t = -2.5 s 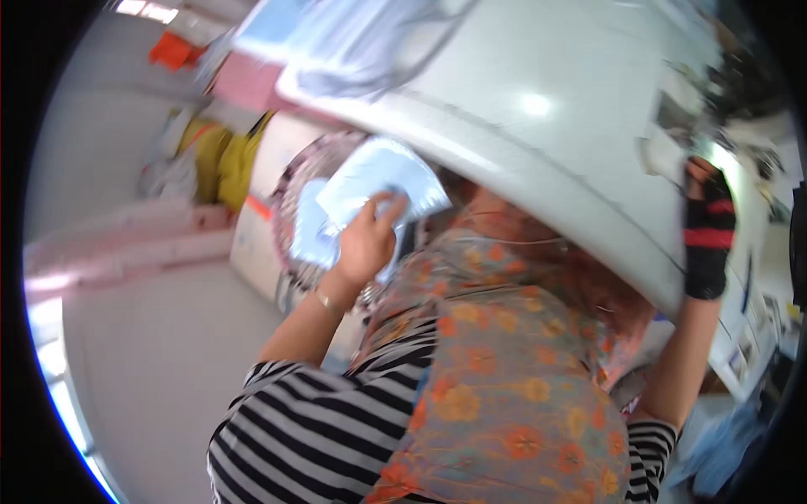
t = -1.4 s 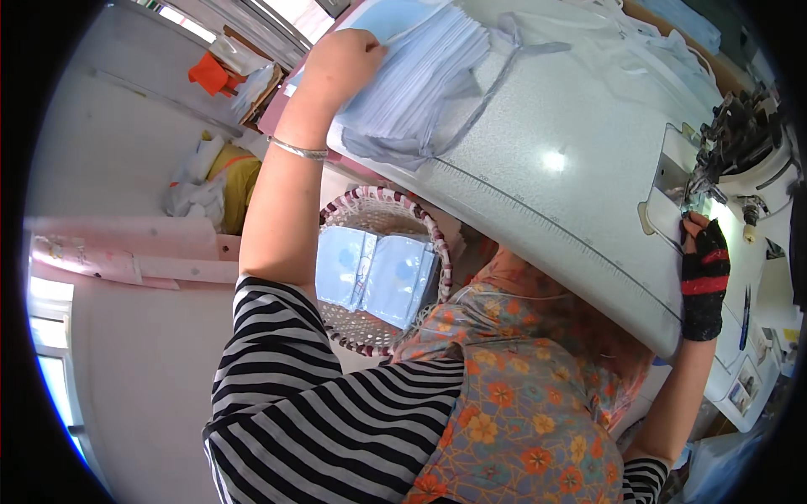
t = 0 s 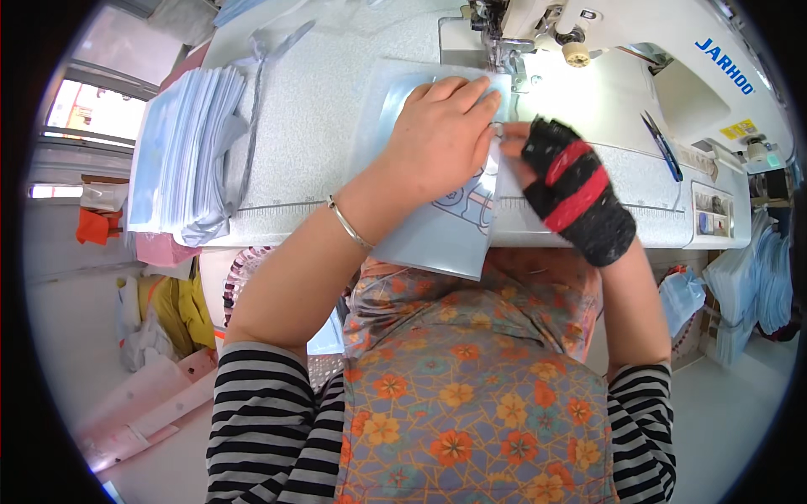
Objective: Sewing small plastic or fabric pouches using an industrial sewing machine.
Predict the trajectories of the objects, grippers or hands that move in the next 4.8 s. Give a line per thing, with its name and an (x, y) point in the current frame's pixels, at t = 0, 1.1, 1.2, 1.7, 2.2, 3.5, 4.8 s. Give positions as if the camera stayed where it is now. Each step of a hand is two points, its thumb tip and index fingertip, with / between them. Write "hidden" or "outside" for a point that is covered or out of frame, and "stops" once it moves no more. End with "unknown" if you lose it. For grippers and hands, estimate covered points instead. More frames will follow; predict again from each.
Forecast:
light blue cartoon plastic pouch: (431, 170) (435, 160) (436, 158) (440, 142) (445, 110) (428, 35) (401, 88)
left hand: (485, 131)/(496, 101) (493, 114)/(492, 85) (493, 115)/(492, 86) (491, 131)/(491, 93) (489, 150)/(494, 110) (473, 84)/(482, 62) (466, 132)/(489, 113)
right hand: (528, 157)/(508, 140) (527, 120)/(505, 100) (528, 121)/(505, 102) (528, 141)/(509, 126) (527, 143)/(505, 126) (523, 132)/(498, 105) (527, 133)/(504, 106)

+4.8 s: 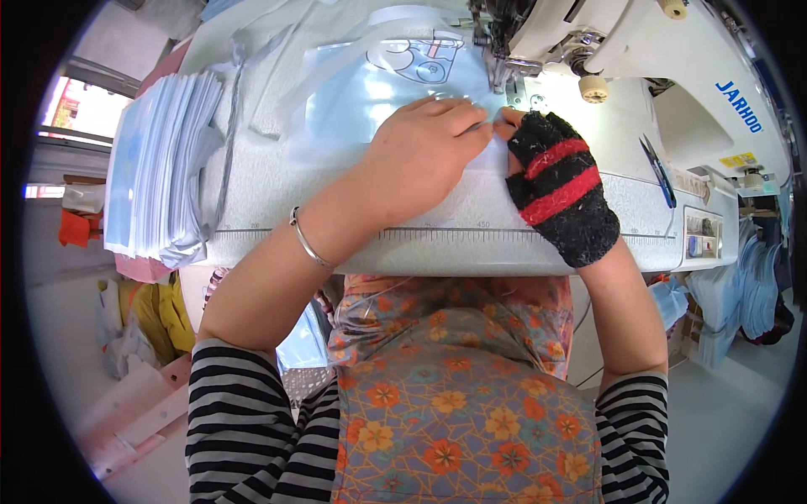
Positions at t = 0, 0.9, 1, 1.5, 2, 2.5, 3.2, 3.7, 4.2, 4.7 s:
light blue cartoon plastic pouch: (391, 103) (388, 64) (386, 64) (393, 54) (392, 57) (423, 172) (449, 158) (438, 89) (422, 59) (397, 97)
translucent plastic trim strip: (330, 60) (330, 60) (330, 60) (295, 30) (287, 29) stops
left hand: (458, 153)/(484, 133) (455, 103)/(480, 87) (456, 101)/(477, 88) (294, 11)/(291, 9) (433, 91)/(459, 77) (470, 163)/(486, 121) (482, 168)/(486, 116) (461, 131)/(484, 111) (451, 123)/(478, 97) (489, 176)/(489, 137)
right hand: (523, 156)/(501, 127) (520, 147)/(499, 114) (520, 147)/(498, 115) (523, 146)/(500, 119) (519, 151)/(499, 123) (515, 150)/(494, 124) (522, 160)/(500, 129) (508, 161)/(497, 126) (485, 174)/(491, 119) (511, 148)/(506, 122)

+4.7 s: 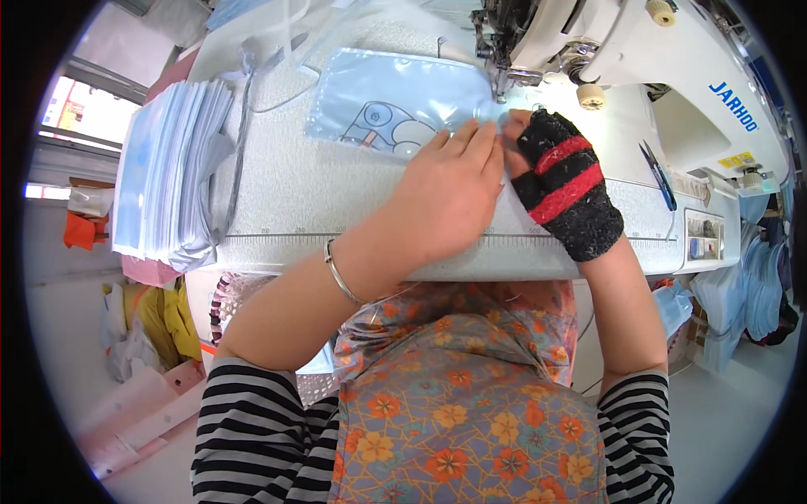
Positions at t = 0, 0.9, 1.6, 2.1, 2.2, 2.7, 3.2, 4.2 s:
light blue cartoon plastic pouch: (403, 107) (406, 57) (335, 267) (319, 346) stops
light blue cartoon plastic pouch: (132, 173) (132, 173) (132, 173) (132, 173) (132, 173) (147, 150) (400, 181) (438, 194)
left hand: (493, 183)/(492, 145) (460, 112)/(468, 92) (364, 331)/(378, 307) (242, 294)/(216, 278) (169, 217)/(140, 201) (150, 178)/(148, 177) (441, 225)/(454, 191) (490, 152)/(492, 126)
right hand: (514, 156)/(509, 131) (523, 144)/(509, 124) (535, 130)/(525, 122) (546, 121)/(533, 111) (544, 126)/(531, 115) (541, 138)/(528, 124) (533, 166)/(518, 149) (528, 151)/(506, 131)

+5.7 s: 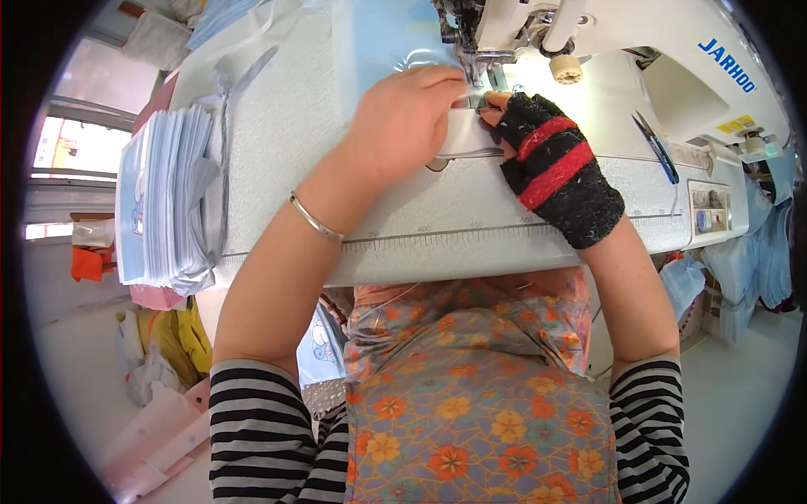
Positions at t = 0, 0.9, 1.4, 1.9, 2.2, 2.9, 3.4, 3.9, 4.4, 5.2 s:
light blue cartoon plastic pouch: (397, 50) (391, 149) (381, 142) (369, 86) (369, 80) (395, 163) (444, 182) (437, 150) (413, 78) (382, 100)
left hand: (440, 107)/(461, 94) (465, 135)/(464, 92) (459, 147)/(470, 120) (443, 120)/(463, 100) (434, 108)/(465, 87) (433, 141)/(450, 114) (489, 190)/(480, 121) (474, 171)/(470, 120) (446, 122)/(462, 92) (471, 168)/(471, 131)
right hand: (515, 141)/(485, 113) (512, 141)/(492, 122) (513, 163)/(483, 130) (508, 146)/(481, 116) (506, 142)/(481, 113) (503, 137)/(483, 115) (512, 137)/(486, 115) (513, 145)/(486, 117) (496, 151)/(479, 120) (506, 136)/(486, 116)

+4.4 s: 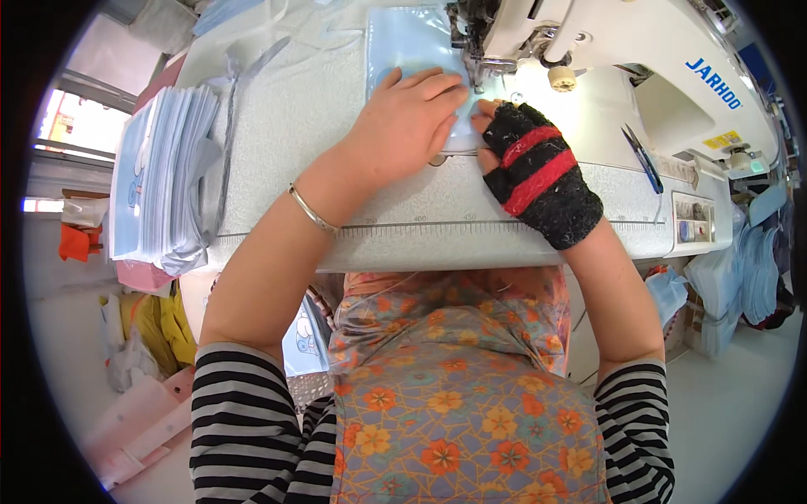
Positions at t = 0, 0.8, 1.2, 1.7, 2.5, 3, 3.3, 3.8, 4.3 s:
light blue cartoon plastic pouch: (420, 78) (389, 96) (385, 72) (384, 51) (130, 209) (299, 350) stops
translucent plastic offcuts: hidden hidden hidden hidden (349, 55) (349, 55) (363, 195) outside hidden
left hand: (446, 122)/(463, 95) (467, 166)/(469, 132) (455, 134)/(462, 114) (391, 88)/(395, 72) (146, 236)/(131, 211) (300, 336)/(289, 316) (359, 176)/(326, 112) (466, 0)/outside (294, 110)/(275, 81)
right hand: (492, 153)/(478, 122) (502, 139)/(484, 120) (502, 142)/(483, 119) (506, 129)/(494, 119) (512, 124)/(497, 115) (527, 114)/(512, 101) (514, 129)/(499, 119) (501, 145)/(484, 134) (507, 140)/(493, 131)

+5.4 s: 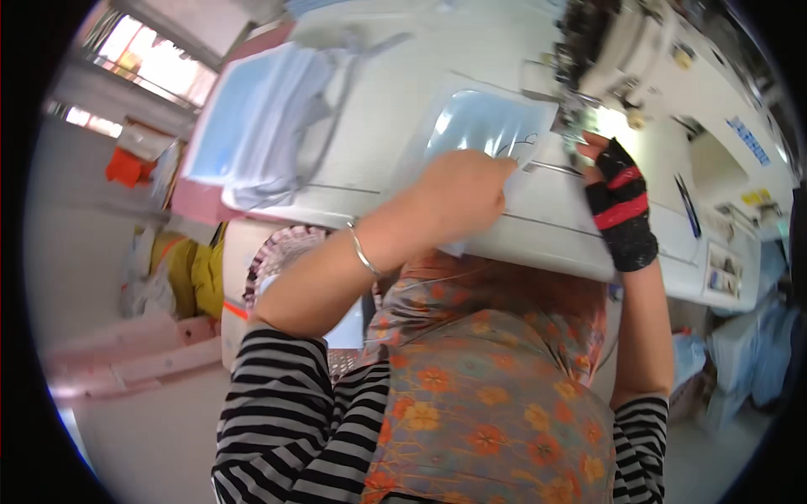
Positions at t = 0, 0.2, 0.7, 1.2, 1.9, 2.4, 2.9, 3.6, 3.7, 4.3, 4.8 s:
light blue cartoon plastic pouch: (473, 157) (505, 184) (494, 193) (507, 186) (512, 151) (518, 97) (519, 73) (490, 107) (488, 140) (480, 135) (490, 97)
left hand: (494, 188)/(493, 172) (539, 198)/(525, 195) (539, 172)/(546, 150) (554, 161)/(561, 132) (542, 192)/(553, 164) (535, 160)/(552, 149) (533, 129)/(554, 124) (536, 158)/(539, 136) (541, 168)/(545, 146) (541, 169)/(550, 153) (535, 144)/(555, 132)
right hand: (591, 171)/(580, 157) (573, 208)/(560, 189) (570, 215)/(556, 197) (582, 166)/(569, 148) (577, 185)/(564, 165) (581, 178)/(566, 151) (579, 174)/(564, 147) (586, 166)/(573, 141) (583, 165)/(571, 141) (571, 184)/(563, 143) (582, 166)/(567, 141)

